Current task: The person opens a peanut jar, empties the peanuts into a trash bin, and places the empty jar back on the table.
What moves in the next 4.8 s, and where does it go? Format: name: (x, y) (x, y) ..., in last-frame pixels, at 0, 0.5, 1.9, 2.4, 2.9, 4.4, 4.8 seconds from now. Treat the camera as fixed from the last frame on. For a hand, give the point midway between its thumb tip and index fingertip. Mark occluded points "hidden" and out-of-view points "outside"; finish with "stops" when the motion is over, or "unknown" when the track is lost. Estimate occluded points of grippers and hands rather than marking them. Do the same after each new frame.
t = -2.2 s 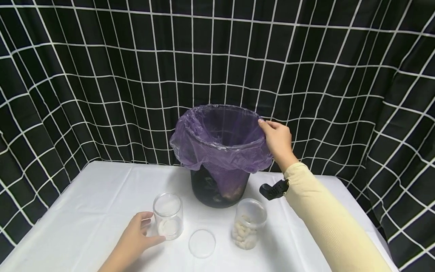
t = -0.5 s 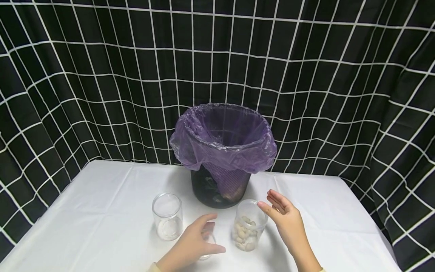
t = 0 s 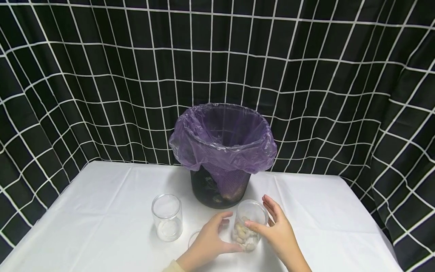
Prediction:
clear plastic peanut jar: (249, 227) (248, 226) (234, 210) (231, 208) (229, 208) (232, 212) (231, 212)
clear round plastic jar lid: (252, 214) (252, 214) (243, 200) (242, 199) (243, 202) (249, 205) (249, 205)
left hand: (245, 220) (252, 217) (242, 206) (235, 202) (234, 203) (238, 207) (238, 207)
right hand: (261, 200) (258, 205) (247, 195) (245, 192) (246, 195) stops

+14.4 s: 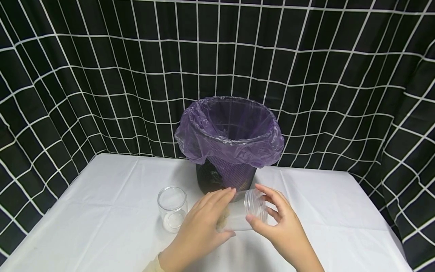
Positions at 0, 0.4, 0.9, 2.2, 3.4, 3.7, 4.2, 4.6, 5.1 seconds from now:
clear plastic peanut jar: (236, 210) (236, 210) (236, 210) (232, 209) (191, 176) (186, 174) (181, 170) stops
clear round plastic jar lid: (257, 208) (257, 208) (257, 208) (261, 207) (251, 209) (250, 211) (248, 213) (247, 215) (244, 221)
left hand: (243, 205) (242, 205) (242, 205) (240, 203) (201, 174) (196, 172) (191, 169) stops
right hand: (257, 192) (258, 192) (259, 193) (262, 194) (252, 198) (249, 200) (247, 203) (246, 205) (246, 210)

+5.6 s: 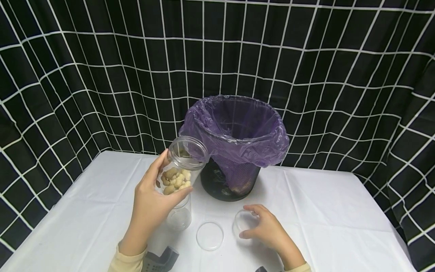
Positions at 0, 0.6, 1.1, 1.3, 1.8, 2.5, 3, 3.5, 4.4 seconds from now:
clear plastic peanut jar: (183, 166) (184, 166) (183, 166) (184, 166) (185, 167) (185, 168) (181, 161) (175, 143) (179, 124)
clear round plastic jar lid: (245, 224) (244, 227) (243, 229) (243, 229) (243, 229) (244, 230) (245, 232) stops
left hand: (192, 167) (193, 167) (193, 167) (194, 167) (195, 167) (195, 167) (191, 161) (187, 145) (193, 128)
right hand: (249, 213) (247, 216) (247, 219) (247, 219) (248, 219) (248, 222) (251, 212) (262, 201) (290, 152)

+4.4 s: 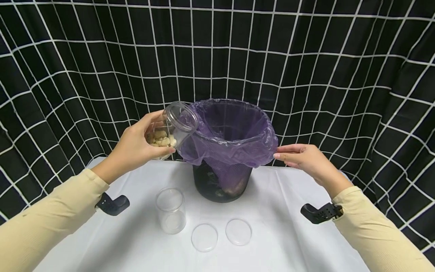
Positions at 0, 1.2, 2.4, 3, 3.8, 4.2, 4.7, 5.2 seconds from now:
clear plastic peanut jar: (171, 128) (204, 95) (214, 99) (213, 106) (218, 106) (220, 103) (220, 101) (219, 105)
left hand: (185, 131) (211, 102) (221, 103) (219, 109) (224, 102) stops
right hand: (279, 151) (279, 116) (271, 119) stops

